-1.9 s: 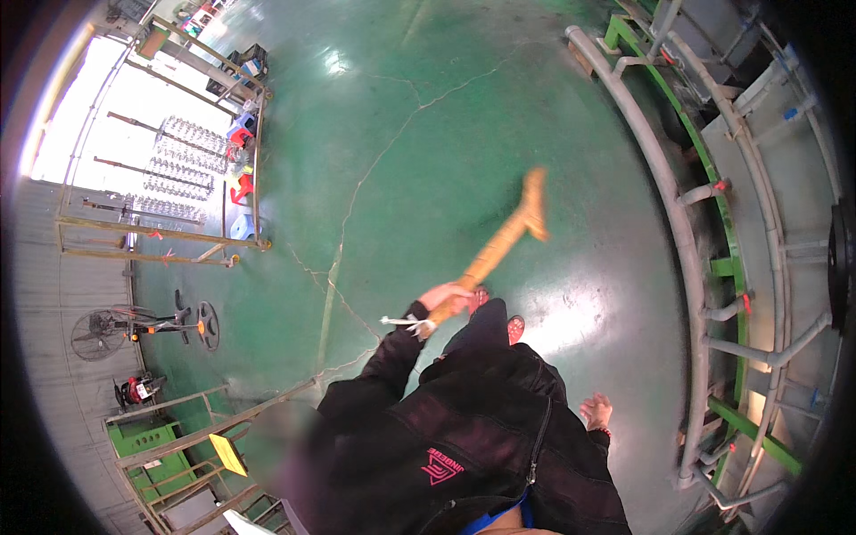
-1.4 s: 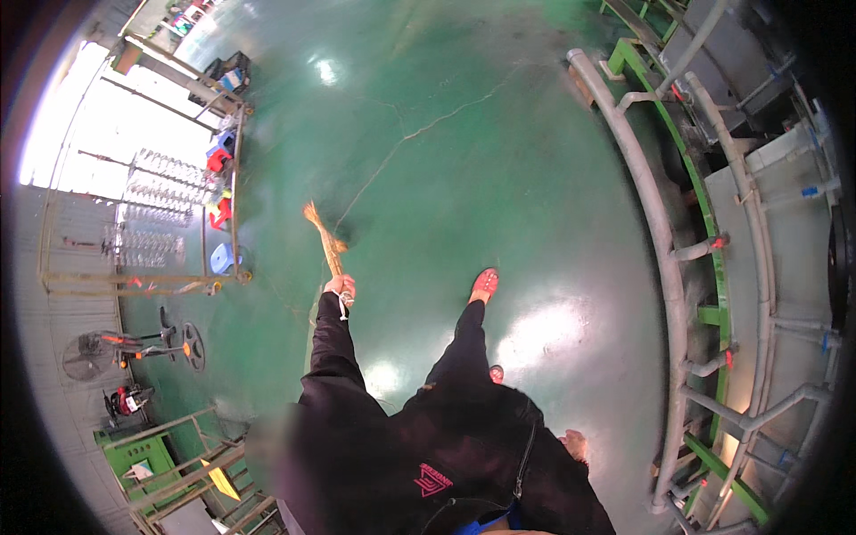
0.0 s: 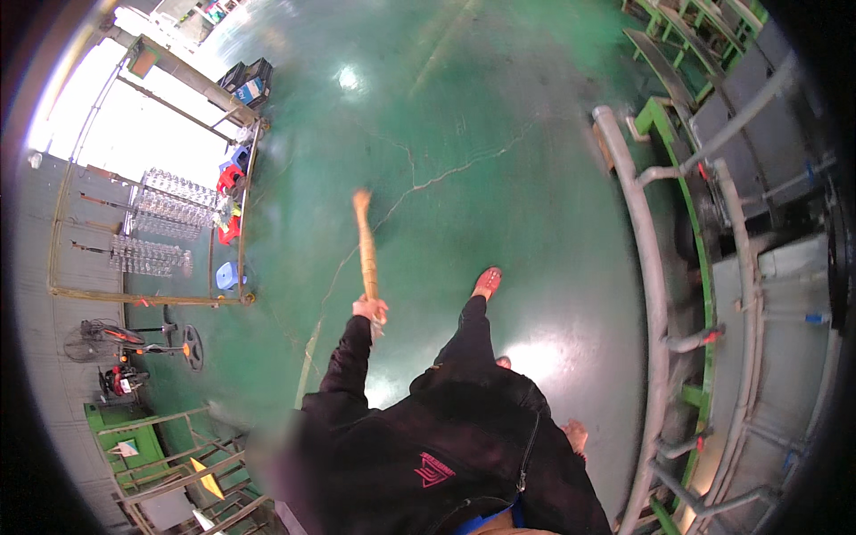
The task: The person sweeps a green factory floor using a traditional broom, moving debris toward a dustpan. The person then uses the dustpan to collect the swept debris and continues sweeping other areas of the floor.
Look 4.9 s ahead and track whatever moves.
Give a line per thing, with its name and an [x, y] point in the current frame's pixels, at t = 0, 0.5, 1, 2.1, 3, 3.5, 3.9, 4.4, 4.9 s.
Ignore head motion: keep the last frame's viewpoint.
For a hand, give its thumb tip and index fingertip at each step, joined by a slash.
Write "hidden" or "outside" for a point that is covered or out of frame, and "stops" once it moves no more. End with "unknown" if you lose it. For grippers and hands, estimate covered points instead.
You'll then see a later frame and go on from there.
straw broom: [366, 249] [455, 199] [572, 282] [528, 111] [602, 217] [559, 160] [637, 294] [646, 436] [658, 382]
left hand: [382, 304]/[376, 294] [470, 259]/[453, 250] [534, 270]/[531, 271] [518, 146]/[514, 133] [546, 213]/[542, 210] [564, 189]/[559, 184] [594, 326]/[587, 331] [618, 426]/[617, 422] [644, 369]/[648, 361]
right hand: [572, 420]/[571, 418] [590, 383]/[592, 380] [581, 380]/[579, 378] [570, 372]/[568, 371] [527, 388]/[527, 384] [491, 453]/[489, 451] [474, 450]/[472, 447] [492, 458]/[492, 455] [486, 452]/[489, 449]

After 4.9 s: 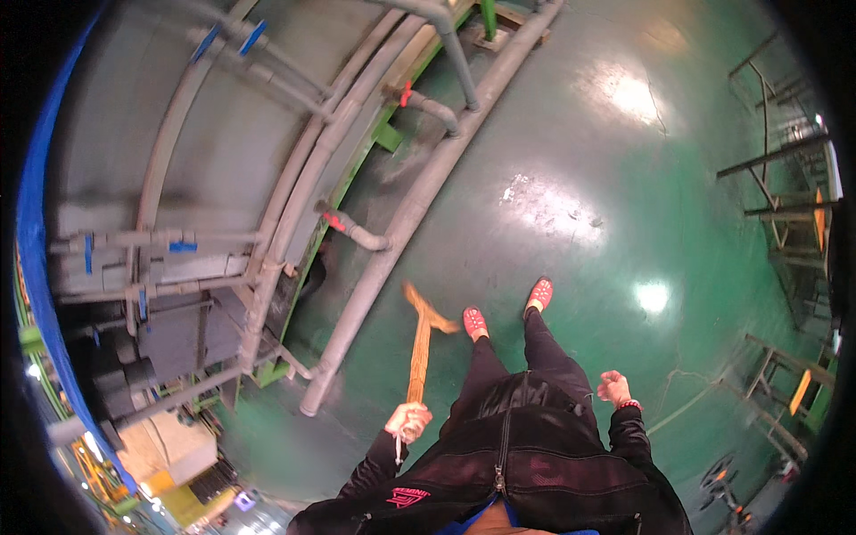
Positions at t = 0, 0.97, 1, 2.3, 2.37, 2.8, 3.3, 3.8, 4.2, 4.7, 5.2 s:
straw broom: [420, 352] [522, 211] [511, 221] [583, 50] [582, 48] [591, 110] [657, 54] [590, 62] [591, 37] outside [686, 50]
left hand: [427, 405]/[420, 411] [518, 290]/[512, 282] [509, 305]/[502, 298] [596, 91]/[591, 91] [588, 90]/[584, 91] [608, 142]/[601, 144] [653, 76]/[649, 78] [600, 90]/[595, 91] [624, 46]/[624, 46] [648, 4]/[642, 3] [655, 39]/[650, 37]
right hand: [605, 379]/[602, 376] [639, 376]/[638, 375] [640, 369]/[639, 367] [716, 253]/[714, 255] [722, 243]/[719, 242] [703, 231]/[698, 228] [710, 252]/[707, 249] [713, 221]/[712, 218] [708, 183]/[706, 184] [693, 145]/[690, 145] [684, 126]/[681, 127]

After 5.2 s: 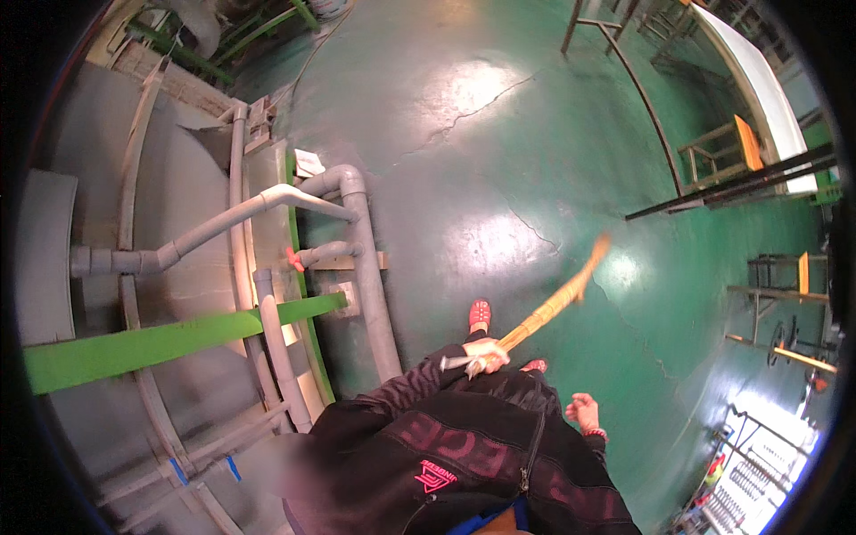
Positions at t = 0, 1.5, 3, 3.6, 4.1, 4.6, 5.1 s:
straw broom: [550, 308] [617, 297] [550, 72] [664, 139] [727, 365] [718, 350] [702, 275]
left hand: [508, 360]/[501, 356] [591, 305]/[583, 299] [531, 92]/[527, 91] [676, 171]/[673, 183] [576, 188]/[575, 190] [564, 232]/[554, 232] [605, 236]/[603, 233]
right hand: [576, 400]/[574, 396] [634, 357]/[631, 352] [646, 208]/[645, 206] [657, 166]/[646, 171] [707, 363]/[704, 364] [692, 357]/[690, 360] [687, 347]/[686, 348]

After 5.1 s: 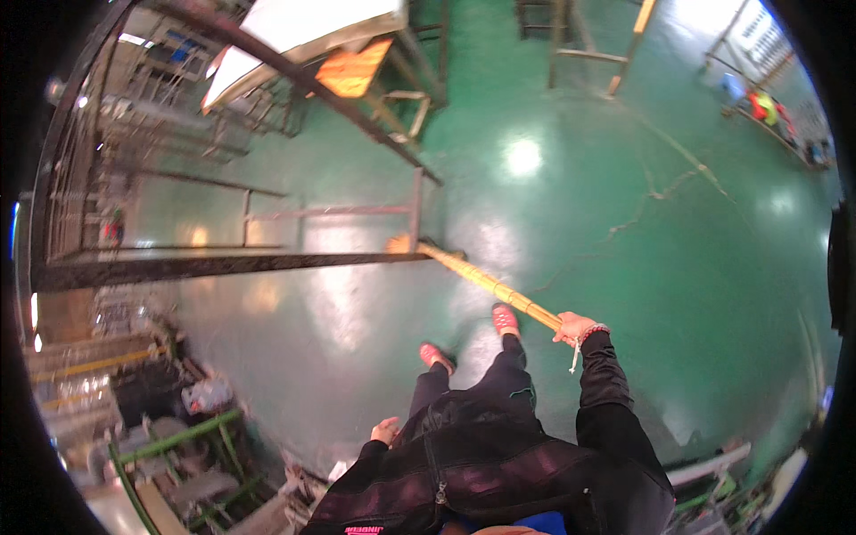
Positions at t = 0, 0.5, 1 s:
straw broom: [479, 277] [651, 258] [718, 231]
left hand: [395, 428]/[397, 418] [409, 364]/[412, 353] [399, 332]/[399, 323]
right hand: [556, 341]/[560, 332] [626, 338]/[633, 338] [693, 245]/[694, 249]

